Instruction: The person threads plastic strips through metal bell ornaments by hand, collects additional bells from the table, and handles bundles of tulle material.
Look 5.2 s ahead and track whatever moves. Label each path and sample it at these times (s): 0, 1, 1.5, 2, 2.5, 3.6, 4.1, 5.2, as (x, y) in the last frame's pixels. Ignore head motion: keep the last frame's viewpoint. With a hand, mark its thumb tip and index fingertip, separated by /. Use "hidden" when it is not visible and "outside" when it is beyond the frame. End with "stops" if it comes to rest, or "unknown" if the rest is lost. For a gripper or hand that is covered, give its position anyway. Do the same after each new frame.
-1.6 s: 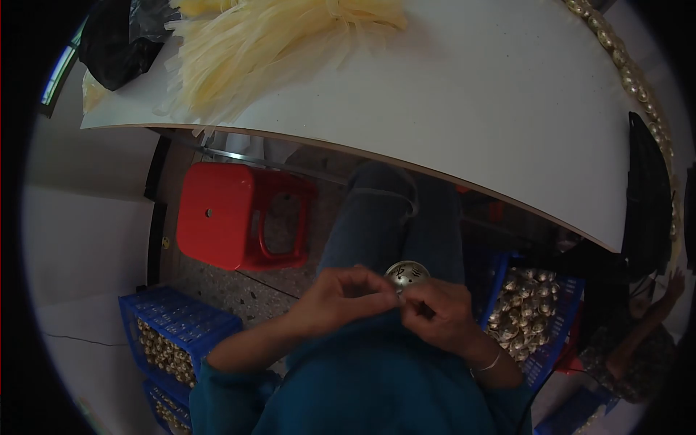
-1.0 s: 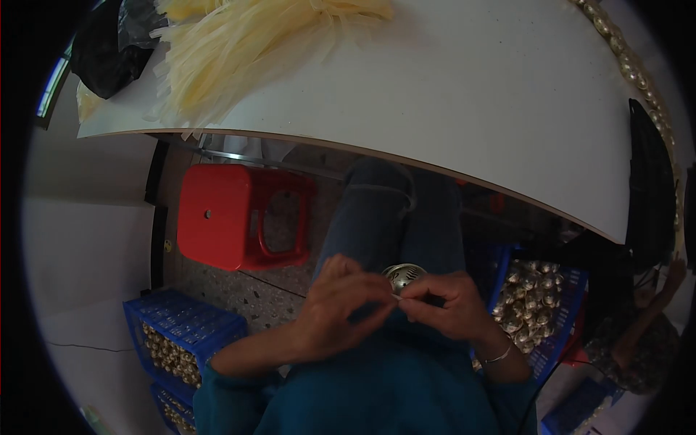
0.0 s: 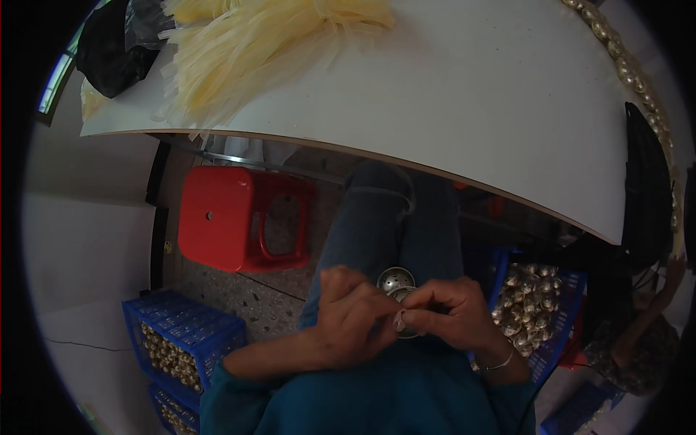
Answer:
gold metal bell ornament: (407, 309) (465, 342) hidden hidden hidden hidden hidden hidden
gold metal bell ornament: (396, 282) (396, 282) (396, 282) (396, 282) (386, 273) (368, 263) (372, 263) (368, 269)
translucent ribbon strip: (399, 320) (451, 319) hidden hidden hidden hidden hidden hidden
translucent ribbon strip: (378, 191) (378, 191) (394, 199) (427, 243) (465, 312) (378, 272) (378, 267) (413, 279)
left hand: (393, 313)/(395, 307) (400, 325)/(402, 322) (366, 204)/(371, 192) (386, 258)/(387, 235) (389, 300)/(397, 259) (373, 285)/(364, 241) (364, 271)/(370, 256) (365, 292)/(368, 253)
right hand: (403, 322)/(398, 312) (474, 332)/(476, 331) (484, 257)/(483, 242) (437, 274)/(430, 268) (485, 287)/(482, 282) (375, 272)/(377, 269) (379, 269)/(384, 266) (412, 277)/(409, 274)

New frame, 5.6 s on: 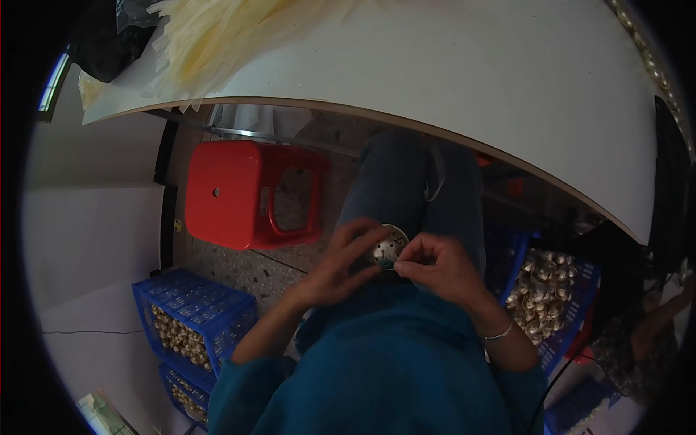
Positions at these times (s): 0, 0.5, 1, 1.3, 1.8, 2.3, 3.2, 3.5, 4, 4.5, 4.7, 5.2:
gold metal bell ornament: (388, 247) (383, 248) (389, 246) (393, 248) (392, 251) (388, 254) (395, 250) (394, 251) (405, 252) (400, 262) (399, 258) (393, 254)
translucent ribbon strip: (396, 264) (413, 279) (412, 277) (418, 278) (428, 279) (425, 282) (422, 285) (422, 285) (427, 287) (426, 291) (401, 262) (425, 291)
left hand: (376, 273)/(387, 230) (378, 271)/(385, 233) (382, 259)/(388, 248) (385, 250)/(383, 246) (385, 267)/(393, 242) (378, 272)/(396, 247) (386, 258)/(392, 245) (388, 258)/(395, 246) (397, 252)/(391, 245) (393, 262)/(397, 254) (390, 261)/(389, 251) (394, 269)/(398, 246)
right hand: (397, 267)/(401, 261) (394, 261)/(404, 259) (394, 259)/(404, 255) (397, 257)/(407, 253) (406, 256)/(409, 251) (396, 262)/(397, 266) (401, 253)/(409, 257) (399, 254)/(407, 258) (409, 253)/(413, 257) (401, 259)/(409, 263) (398, 261)/(409, 264) (404, 256)/(414, 256)

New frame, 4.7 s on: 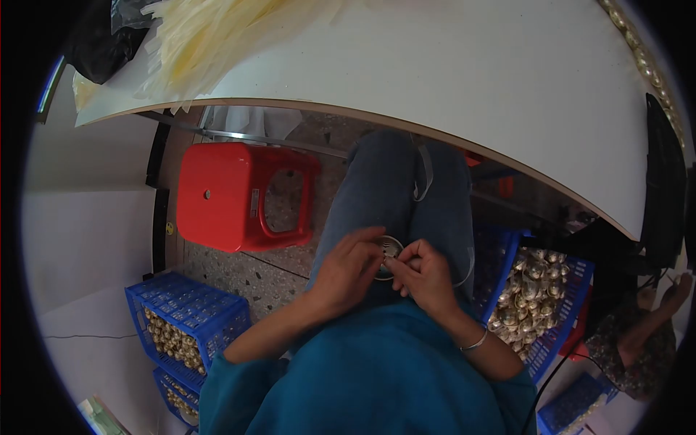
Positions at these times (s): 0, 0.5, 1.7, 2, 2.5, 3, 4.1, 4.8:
gold metal bell ornament: (387, 257) (384, 254) (410, 268) (423, 259) (423, 259) (413, 300) hidden (423, 274)
translucent ribbon strip: (390, 261) (414, 289) (449, 291) (417, 277) (418, 260) (402, 272) (395, 289) (394, 299)
left hand: (379, 260)/(378, 250) (383, 269)/(386, 245) (391, 266)/(387, 262) (410, 285)/(411, 273) (410, 272)/(414, 262) (396, 273)/(404, 263) (378, 288)/(380, 282) (375, 303)/(379, 295)
right hand: (387, 261)/(398, 263) (393, 256)/(403, 255) (445, 322)/(437, 290) (432, 280)/(412, 264) (421, 283)/(426, 263) (402, 278)/(394, 272) (406, 290)/(396, 298) (407, 295)/(402, 291)

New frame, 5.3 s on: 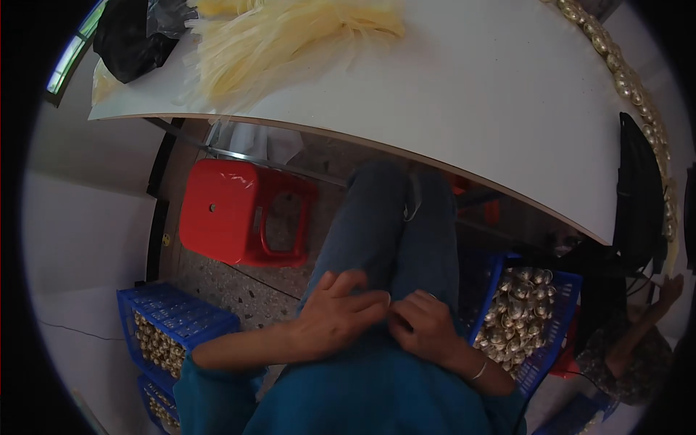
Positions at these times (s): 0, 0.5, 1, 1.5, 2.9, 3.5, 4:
gold metal bell ornament: (426, 298) (416, 314) (405, 331) (408, 306) (395, 329) hidden hidden
translucent ribbon strip: (389, 302) (389, 323) (386, 312) (386, 313) (388, 336) hidden hidden
translucent ribbon strip: (414, 197) (414, 197) (414, 197) (414, 197) (414, 197) (416, 196) (393, 229)
left hand: (369, 314)/(381, 306) (372, 335)/(374, 334) (363, 328)/(372, 314) (362, 333)/(371, 320) (375, 344)/(379, 333) (400, 214)/(402, 210) (387, 237)/(389, 229)
right hand: (389, 318)/(391, 309) (383, 330)/(382, 322) (386, 322)/(391, 315) (387, 317)/(393, 314) (389, 344)/(398, 324) (510, 305)/(509, 302) (401, 238)/(396, 218)

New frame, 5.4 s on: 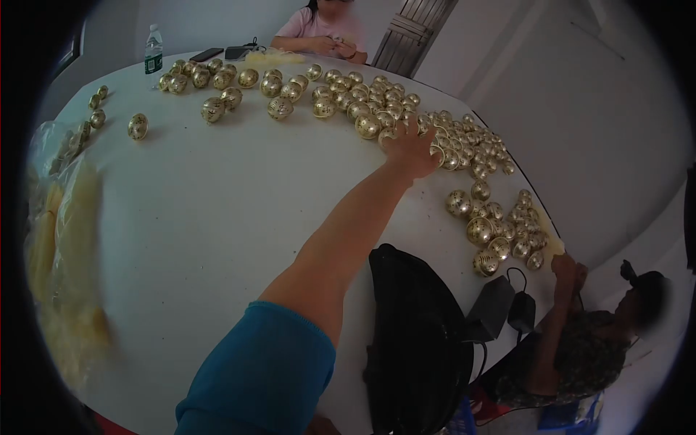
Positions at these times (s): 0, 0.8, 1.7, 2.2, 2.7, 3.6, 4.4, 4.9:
gold metal bell ornament: (433, 156) outside hidden hidden hidden outside stops
gold metal bell ornament: (138, 126) (138, 126) (138, 126) (120, 157) (91, 235) outside outside outside
gold metal bell ornament: (213, 109) (213, 109) (213, 109) (215, 124) (128, 174) outside stops
gold metal bell ornament: (231, 98) (231, 98) (231, 98) (233, 99) (158, 146) outside stops
right hand: (304, 415)/(302, 406) outside (260, 404)/(257, 402) (274, 390)/(273, 389) outside outside outside outside

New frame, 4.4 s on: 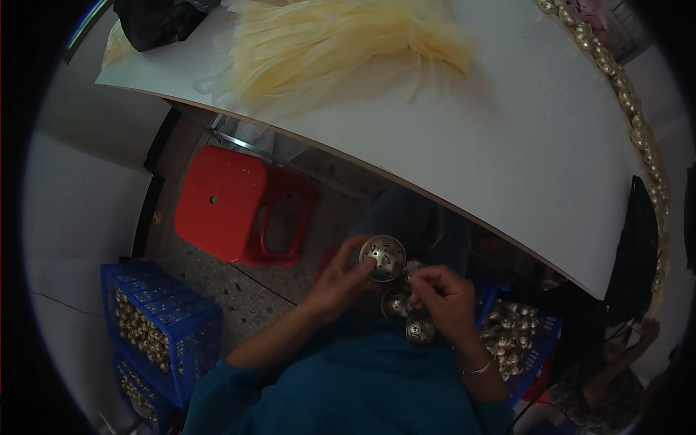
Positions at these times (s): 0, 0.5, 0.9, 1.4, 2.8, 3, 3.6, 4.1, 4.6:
translucent ribbon strip: (410, 276) (400, 270) (389, 271) (387, 269) hidden hidden hidden (406, 304) (395, 322)
gold metal bell ornament: (383, 258) (385, 260) (383, 256) (384, 254) (427, 313) (417, 309) (405, 318) (402, 310) (410, 306)
left hand: (370, 260)/(373, 239) (375, 266)/(386, 240) (366, 260)/(381, 240) (371, 273)/(381, 249) (425, 330)/(436, 333) (418, 325)/(434, 323) (387, 314)/(410, 305) (388, 323)/(403, 300) (375, 330)/(378, 330)
right hand: (413, 283)/(410, 277) (405, 278)/(407, 275) (392, 276)/(395, 273) (393, 270)/(399, 271) (476, 311)/(419, 287) (450, 310)/(452, 263) (413, 315)/(407, 317) (407, 315)/(403, 321) (411, 324)/(408, 322)

